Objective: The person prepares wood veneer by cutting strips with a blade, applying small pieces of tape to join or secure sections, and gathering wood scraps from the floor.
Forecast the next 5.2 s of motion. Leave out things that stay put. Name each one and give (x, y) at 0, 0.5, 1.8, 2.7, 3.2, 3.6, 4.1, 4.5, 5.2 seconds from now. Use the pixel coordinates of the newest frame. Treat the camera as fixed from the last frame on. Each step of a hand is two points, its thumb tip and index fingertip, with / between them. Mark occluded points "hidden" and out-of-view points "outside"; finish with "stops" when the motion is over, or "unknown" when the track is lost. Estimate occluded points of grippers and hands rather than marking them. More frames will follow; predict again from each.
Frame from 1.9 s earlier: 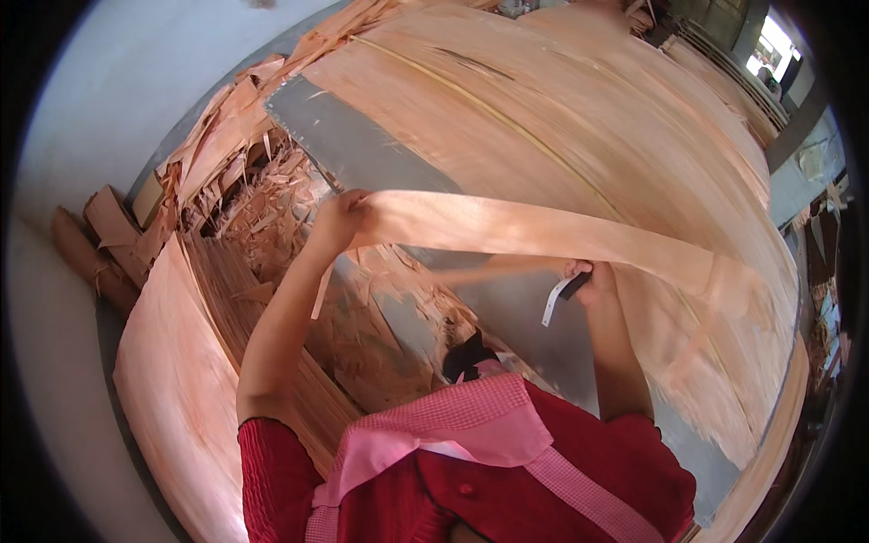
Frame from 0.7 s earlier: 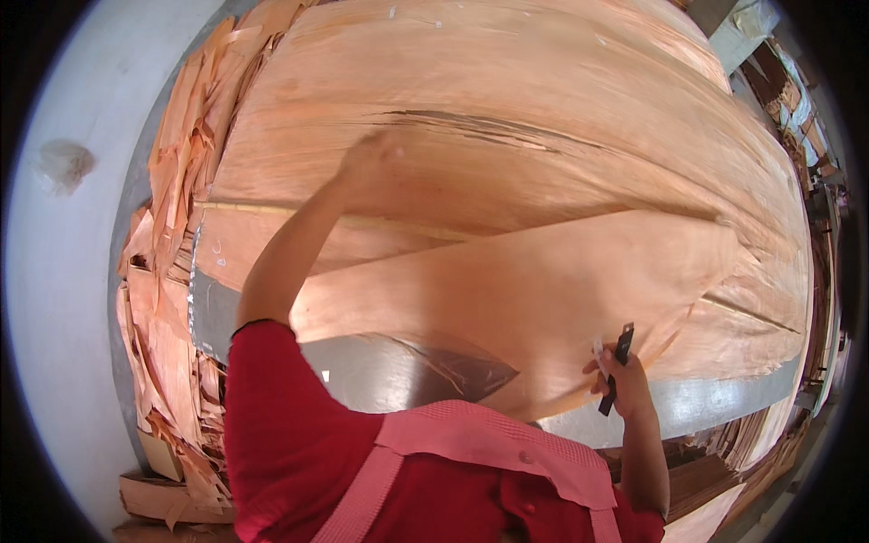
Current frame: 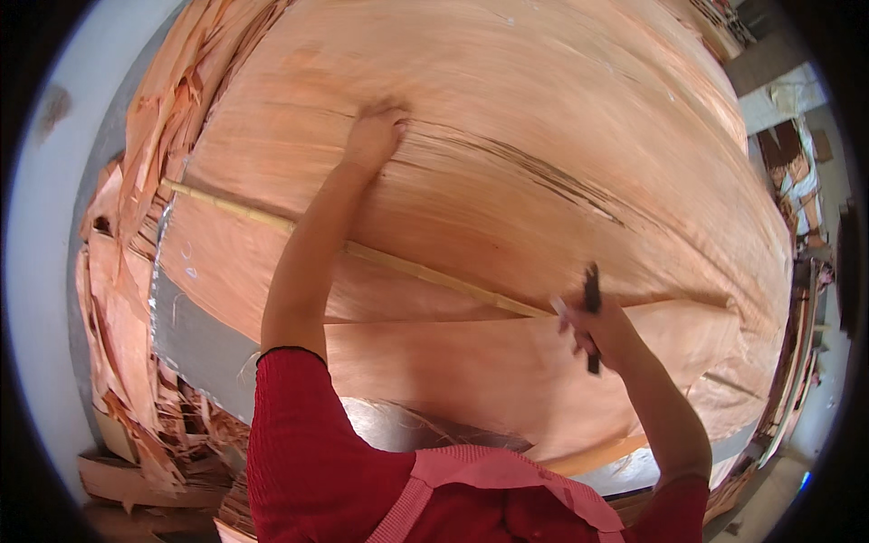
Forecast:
notched veneer sheet: (530, 373) (530, 373) (530, 373) (530, 373) (602, 384) (574, 396) (614, 356) (615, 308) (601, 318)
black cutting blade: (592, 319) (453, 137) (682, 289) (707, 247) (656, 432) (660, 374) (703, 268) (672, 212) (407, 132)
white tape strip: (561, 310) (423, 171) (680, 274) (704, 256) (645, 436) (646, 442) (647, 453) stops
left hand: (404, 128)/(405, 117) (406, 121)/(411, 106) (641, 249)/(645, 210) (662, 243)/(662, 224) (498, 306)/(510, 277) (452, 314)/(442, 281) (426, 221)/(422, 214) (435, 111)/(427, 98) (402, 131)/(400, 110)
right hand: (566, 312)/(569, 319) (428, 120)/(426, 127) (673, 272)/(670, 276) (698, 255)/(696, 259) (657, 432)/(656, 432) (654, 378)/(667, 357) (692, 275)/(697, 264) (672, 216)/(681, 209) (412, 146)/(412, 141)

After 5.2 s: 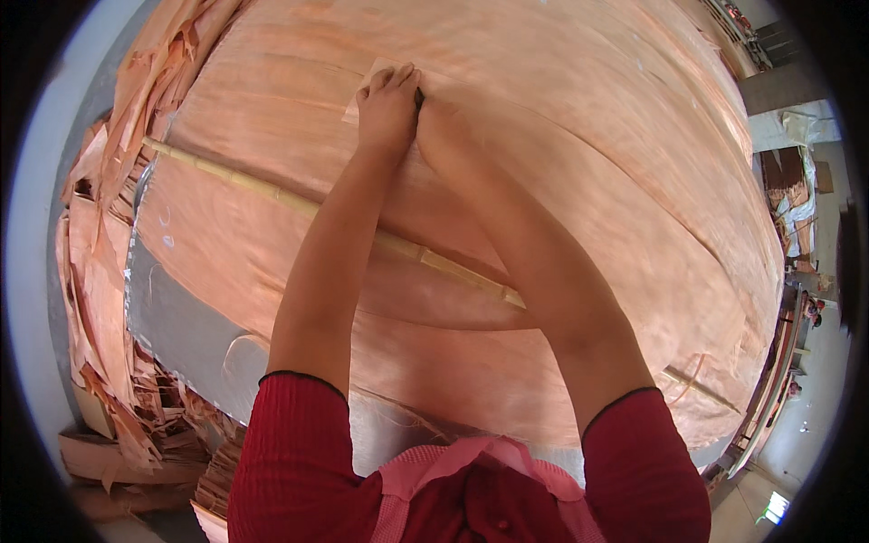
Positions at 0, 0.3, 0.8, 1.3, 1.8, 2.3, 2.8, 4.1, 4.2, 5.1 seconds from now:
notched veneer sheet: (631, 299) (631, 299) (631, 299) (631, 299) (631, 299) (631, 299) (631, 299) (626, 345) (625, 357) (602, 351)
black cutting blade: (420, 99) (508, 173) (623, 243) (683, 242) (462, 91) (565, 149) (604, 165) (688, 377) (659, 411) (618, 452)
left hand: (415, 98)/(415, 75) (434, 109)/(410, 73) (476, 123)/(448, 104) (495, 127)/(471, 111) (504, 133)/(469, 113) (487, 131)/(447, 105) (563, 168)/(536, 125) (553, 163)/(531, 142) (551, 152)/(529, 136) (516, 127)/(501, 107)
right hand: (424, 115)/(424, 110) (517, 178)/(505, 163) (623, 249)/(613, 223) (684, 257)/(681, 229) (465, 99)/(447, 92) (566, 148)/(553, 136) (609, 173)/(599, 158) (686, 375)/(693, 373) (658, 408)/(666, 405) (614, 456)/(629, 446)

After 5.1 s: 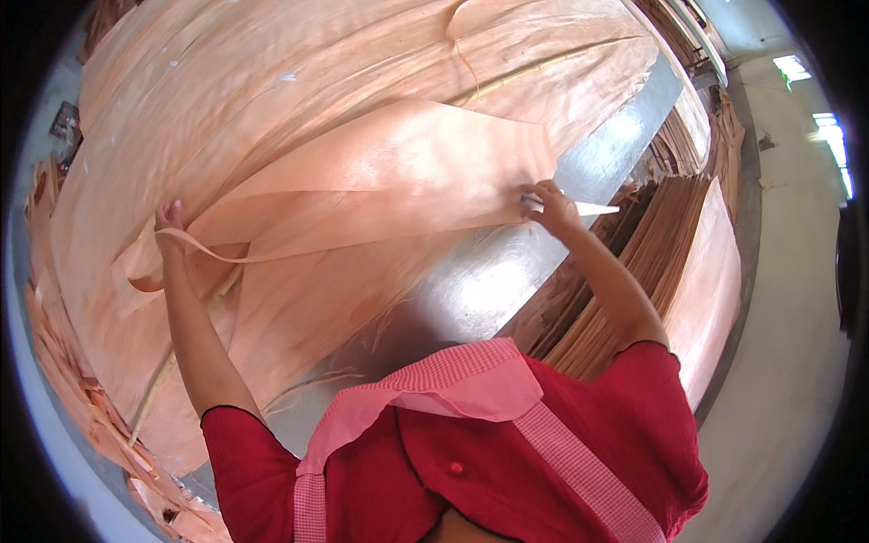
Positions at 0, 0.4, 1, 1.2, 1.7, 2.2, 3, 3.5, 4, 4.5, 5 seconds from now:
notched veneer sheet: (380, 183) (385, 257) (385, 244) (385, 244) (385, 244) (390, 231) (358, 277) (247, 300) stops
black cutting blade: (532, 202) (536, 315) (542, 182) (544, 194) (571, 202) (424, 82) (323, 116) (275, 111) (235, 134) (238, 111) (241, 107)
white tape strip: (554, 204) (554, 204) (528, 188) (527, 188) (473, 161) (342, 112) (277, 139) (226, 124) (197, 167) (211, 131) (215, 128)
leaf-shaped veneer patch: hidden hidden hidden hidden hidden hidden hidden (203, 180) (182, 255) (168, 228) (159, 239)
narrow cracked veneer strip: hidden hidden hidden hidden hidden hidden hidden (185, 177) (172, 199) (73, 291) (91, 390)
left hand: (176, 199)/(167, 200) (179, 197)/(167, 195) (187, 198)/(169, 196) (190, 199)/(171, 195) (173, 211)/(167, 203) (217, 200)/(230, 181) (273, 379)/(272, 359) (173, 211)/(167, 208) (154, 238)/(144, 226) (71, 330)/(64, 334) (156, 282)/(137, 268)
right hand: (533, 210)/(534, 187) (535, 290)/(534, 281) (543, 191)/(546, 186) (545, 202)/(550, 197) (554, 194)/(549, 182) (392, 119)/(385, 104) (303, 138)/(306, 136) (251, 129)/(262, 123) (232, 161)/(237, 141) (229, 135)/(233, 121) (234, 129)/(234, 113)

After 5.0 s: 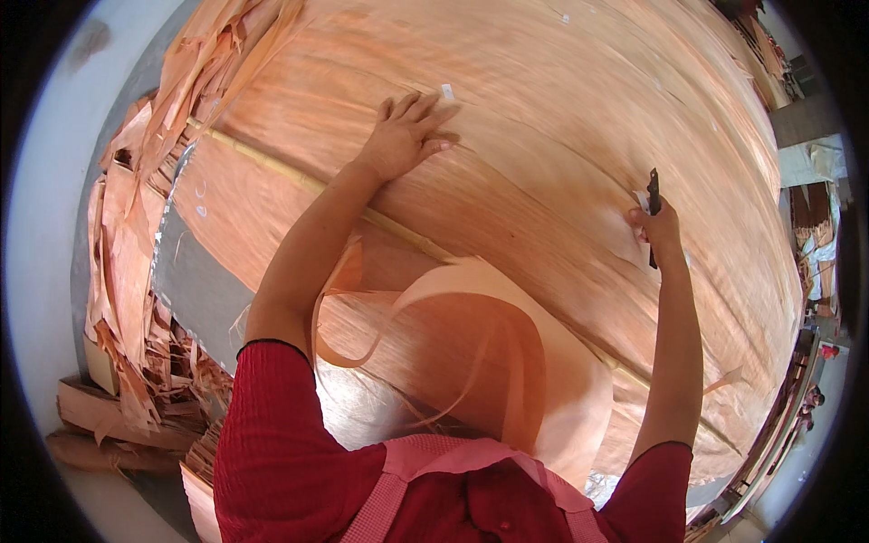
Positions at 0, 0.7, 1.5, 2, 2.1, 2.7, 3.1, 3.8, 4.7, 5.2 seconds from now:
black cutting blade: (653, 214) (664, 196) (472, 125) (558, 148) (557, 157) (530, 137) (531, 140) (500, 122) (509, 139) (511, 143)
white tape strip: (641, 201) (653, 196) (442, 100) (526, 128) (528, 136) (508, 104) (506, 108) (481, 116) (477, 115) (475, 110)
leaf-shaped veneer patch: (550, 183) (557, 166) stops
left hand: (444, 144)/(454, 109) (448, 145)/(451, 111) (446, 145)/(438, 102) (472, 105)/(477, 81) (471, 112)/(478, 92) (468, 112)/(475, 91) (468, 112)/(469, 103) (465, 114)/(470, 103) (454, 102)/(457, 92) (461, 102)/(463, 97)
right hand: (632, 213)/(641, 201) (647, 202)/(654, 198) (449, 115)/(451, 124) (538, 138)/(535, 135) (536, 149)/(534, 145) (508, 112)/(506, 119) (512, 117)/(509, 126) (476, 106)/(476, 117) (484, 117)/(480, 128) (484, 123)/(483, 133)

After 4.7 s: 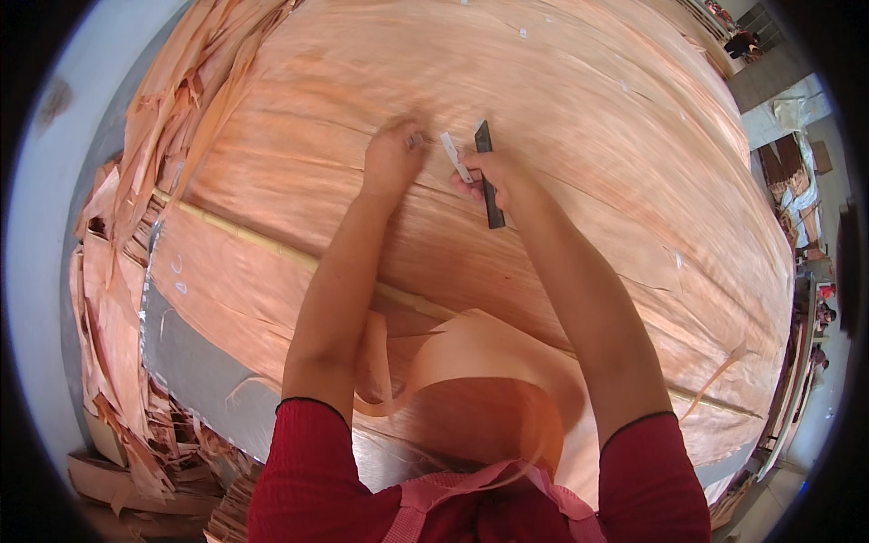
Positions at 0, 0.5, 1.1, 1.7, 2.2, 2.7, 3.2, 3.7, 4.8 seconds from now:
notched veneer sheet: (496, 364) (496, 364) (496, 364) (496, 364) (496, 364) (496, 364) (553, 465) (274, 513) (119, 338)
black cutting blade: (489, 174) (491, 178) (482, 178) (598, 262) (561, 259) (658, 348) (620, 444) (374, 503) (103, 296)
white tape strip: (455, 156) (452, 151) (452, 168) (584, 253) (551, 245) (557, 256) (557, 256) hidden hidden
left hand: (427, 142)/(429, 131) (434, 141)/(436, 135) (440, 158)/(453, 151) (500, 237)/(510, 208) (514, 248)/(532, 225) (529, 274)/(548, 250) (461, 431)/(465, 410) (194, 505)/(184, 494) (58, 357)/(61, 360)
right hand: (460, 155)/(457, 166) (461, 160)/(461, 171) (450, 168)/(451, 174) (577, 251)/(572, 246) (539, 241)/(538, 253) (631, 357)/(636, 337) (602, 451)/(622, 434) (357, 499)/(361, 493) (102, 301)/(104, 291)

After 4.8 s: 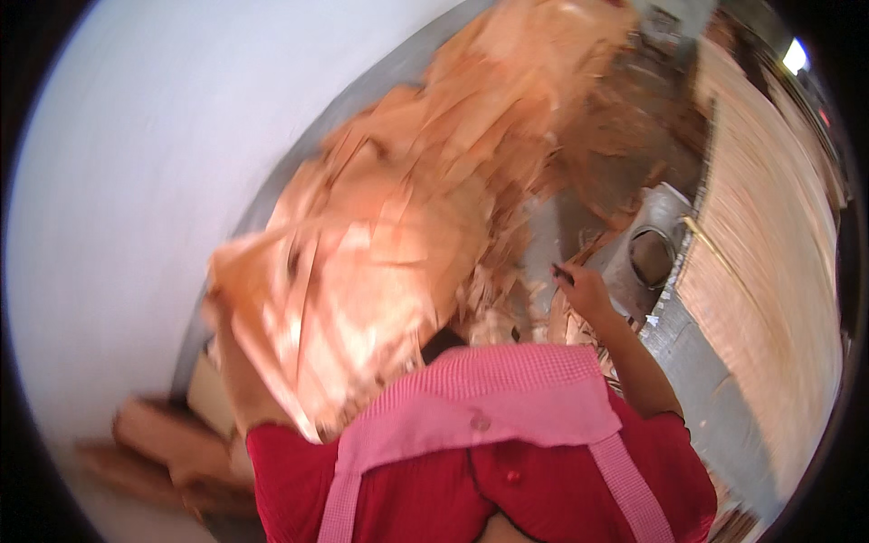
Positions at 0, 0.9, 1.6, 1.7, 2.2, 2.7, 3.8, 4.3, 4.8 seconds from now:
black cutting blade: (563, 276) (689, 291) (685, 199) (680, 216) (673, 261) (651, 264) (632, 274) (633, 273) (659, 182)
long white tape strip: hidden hidden hidden (672, 198) (668, 226) (657, 231) (638, 266) (582, 100) (652, 167)
left hand: (226, 288)/(227, 292) (555, 185)/(551, 185) (661, 189)/(663, 194) (668, 185)/(668, 192) (675, 212)/(675, 224) (672, 214)/(675, 223) (643, 262)/(642, 261) (587, 70)/(585, 68) (645, 165)/(649, 163)
right hand: (562, 282)/(562, 270) (691, 275)/(689, 276) (679, 193)/(682, 192) (672, 207)/(673, 208) (662, 245)/(671, 251) (644, 249)/(645, 252) (637, 267)/(644, 269) (636, 272)/(642, 274) (646, 173)/(647, 174)

